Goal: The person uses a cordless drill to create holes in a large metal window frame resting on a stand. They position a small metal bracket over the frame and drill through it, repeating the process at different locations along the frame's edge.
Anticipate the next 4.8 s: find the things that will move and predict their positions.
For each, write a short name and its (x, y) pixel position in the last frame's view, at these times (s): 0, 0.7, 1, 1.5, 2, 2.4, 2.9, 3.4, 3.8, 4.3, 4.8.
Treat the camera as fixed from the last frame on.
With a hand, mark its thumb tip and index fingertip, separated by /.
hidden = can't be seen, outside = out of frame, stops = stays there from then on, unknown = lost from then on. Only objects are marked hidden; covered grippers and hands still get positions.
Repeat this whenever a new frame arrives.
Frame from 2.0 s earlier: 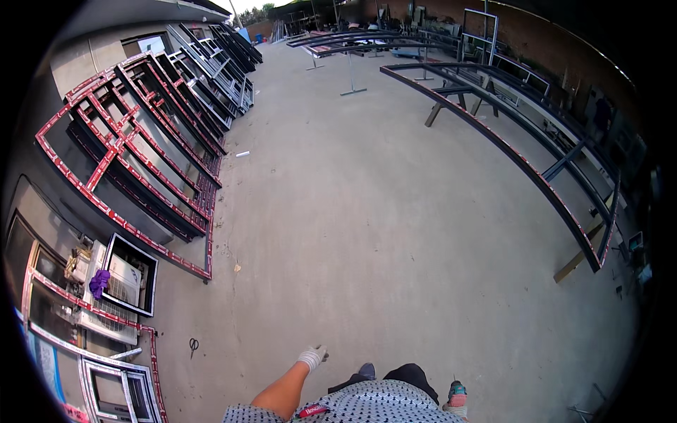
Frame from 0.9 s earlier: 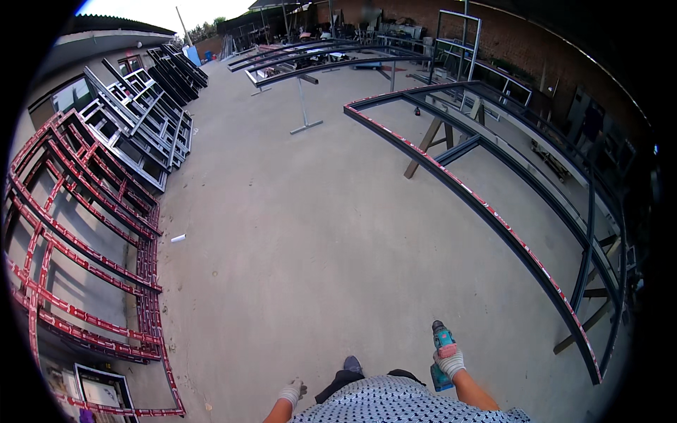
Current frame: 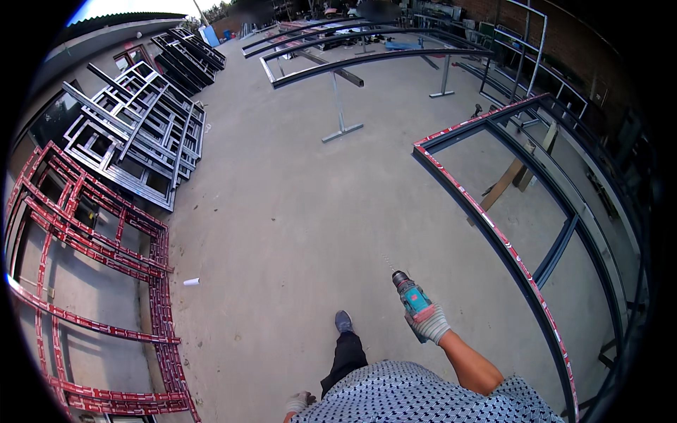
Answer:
teal cordless drill with long bit: (414, 298) (369, 189) (367, 156) (402, 141) (424, 144) (438, 118) (435, 136) (451, 130) (456, 110) (433, 107) (432, 122)
left hand: (308, 390)/(310, 391) (285, 203)/(288, 208) (292, 206)/(293, 213) (328, 116)/(328, 122) (377, 94)/(377, 98) (390, 85)/(389, 90) (421, 77)/(420, 81) (418, 84)/(414, 86) (428, 89)/(427, 93) (418, 101)/(416, 104) (426, 84)/(425, 87)
right hand: (410, 312)/(411, 312) (365, 197)/(362, 196) (373, 162)/(371, 158) (396, 143)/(396, 147) (416, 142)/(416, 147) (441, 120)/(442, 118) (428, 132)/(428, 136) (446, 127)/(446, 129) (461, 112)/(459, 111) (436, 110)/(433, 108) (434, 122)/(431, 122)

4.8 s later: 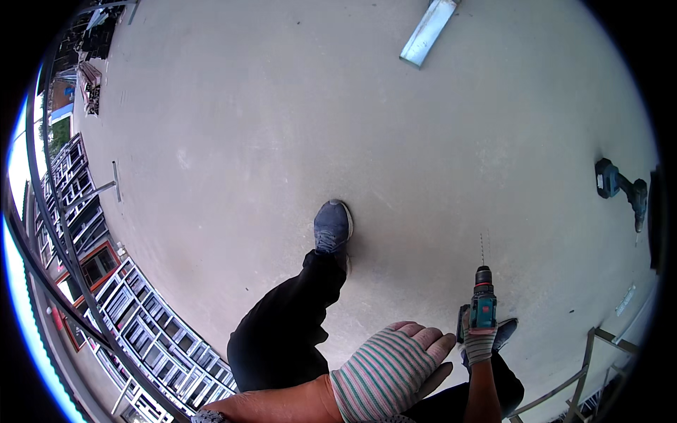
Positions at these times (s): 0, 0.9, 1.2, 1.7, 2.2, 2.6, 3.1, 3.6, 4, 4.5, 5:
teal cordless drill with long bit: (483, 307) (394, 258) (378, 237) (304, 180) hidden (594, 130) (284, 334) (426, 222) (490, 239) hidden hidden
left hand: (451, 371)/(452, 339) (317, 224)/(331, 224) (229, 215)/(243, 218) (146, 210)/(161, 212) unknown
right hand: (489, 312)/(478, 304) (407, 260)/(399, 242) (385, 242)/(383, 226) (330, 211)/(310, 182) unknown

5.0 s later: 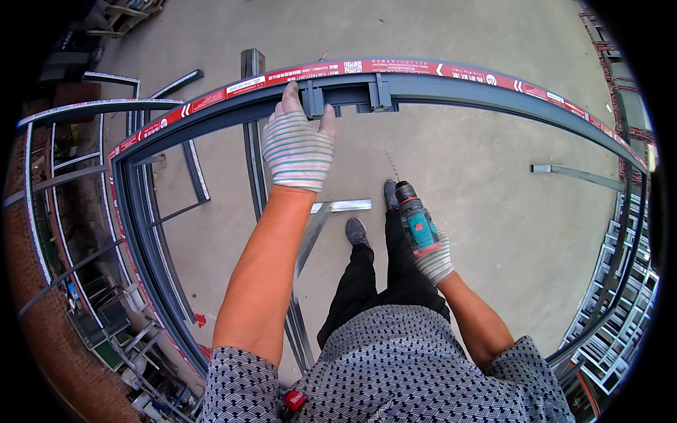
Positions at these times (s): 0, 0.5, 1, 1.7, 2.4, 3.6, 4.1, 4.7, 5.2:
teal cordless drill with long bit: (417, 222) (421, 221) (422, 233) (409, 234) (409, 230) (410, 228) (397, 203) (395, 209) (393, 213)
small gray metal bracket: (313, 100) (287, 104) (295, 102) stops
small gray metal bracket: (380, 93) (380, 93) (380, 93) (393, 94) stops
left hand: (326, 112)/(290, 85) (303, 111)/(265, 89) (363, 121)/(368, 61) (383, 103)/(401, 47) (384, 105)/(393, 44) (385, 107)/(391, 47) stops
right hand: (432, 220)/(416, 221) (433, 220)/(417, 218) (434, 219)/(418, 209) (394, 226)/(403, 202) (389, 232)/(405, 201) (386, 230)/(404, 197) (404, 188)/(393, 187) (397, 188)/(389, 188) (394, 193)/(389, 192)

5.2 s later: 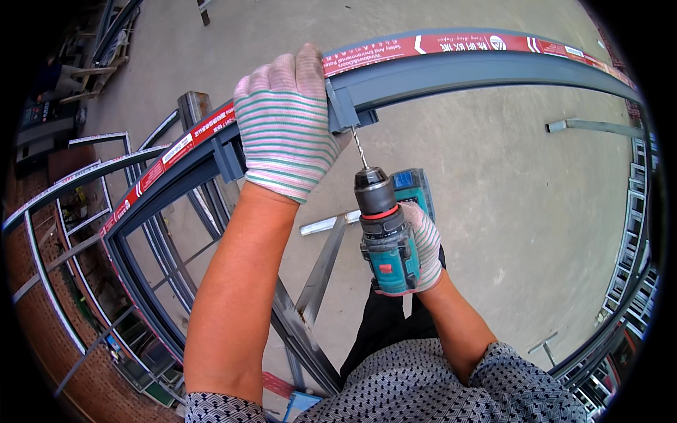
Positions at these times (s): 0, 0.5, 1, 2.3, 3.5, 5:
teal cordless drill with long bit: (387, 239) (385, 238) (382, 241) (379, 235) (376, 223) (374, 220)
right hand: (383, 218)/(380, 213) (385, 218)/(375, 216) (377, 226)/(376, 217) (387, 224)/(391, 207) (372, 223)/(384, 194) (382, 210)/(389, 188)

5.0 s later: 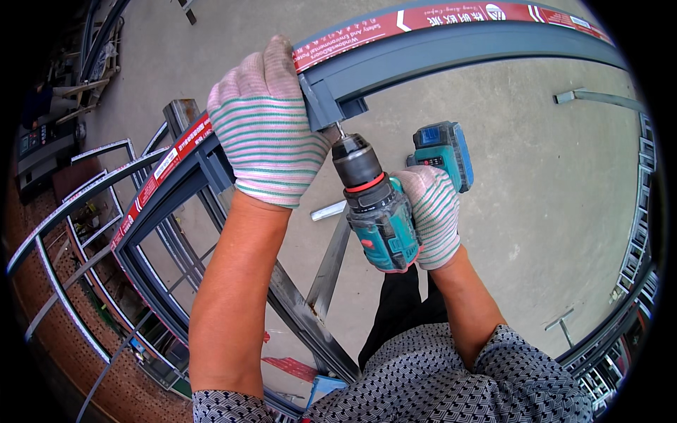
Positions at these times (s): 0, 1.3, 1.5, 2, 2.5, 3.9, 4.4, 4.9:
teal cordless drill with long bit: (377, 211) (373, 203) (385, 225) (397, 257) (393, 250) (370, 222) stops
right hand: (385, 200)/(390, 177) (378, 196)/(386, 173) (387, 216)/(391, 197) (389, 247)/(397, 221) (384, 244)/(395, 213) (368, 215)/(372, 189) stops

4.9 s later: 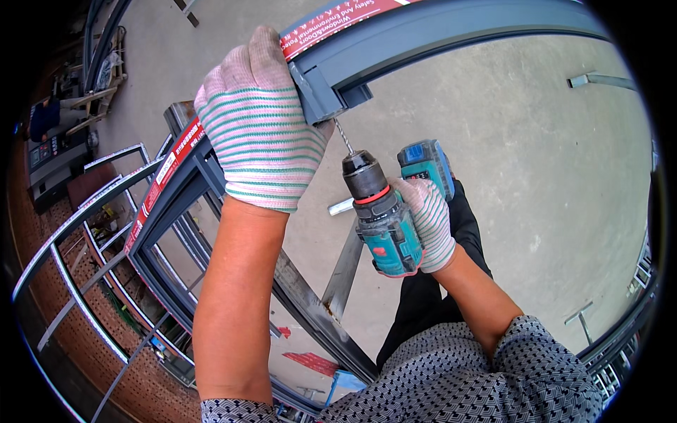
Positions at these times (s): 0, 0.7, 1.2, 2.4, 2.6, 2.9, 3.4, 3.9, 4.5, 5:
teal cordless drill with long bit: (384, 222) (385, 220) (383, 221) (381, 220) (381, 220) (381, 220) (375, 206) stops
right hand: (382, 214)/(385, 184) (384, 212)/(389, 192) (382, 213)/(388, 190) (381, 213)/(388, 189) (383, 214)/(390, 190) (383, 213)/(390, 190) (373, 211)/(387, 179) (365, 218)/(386, 184) (385, 197)/(389, 177) (380, 203)/(387, 179)

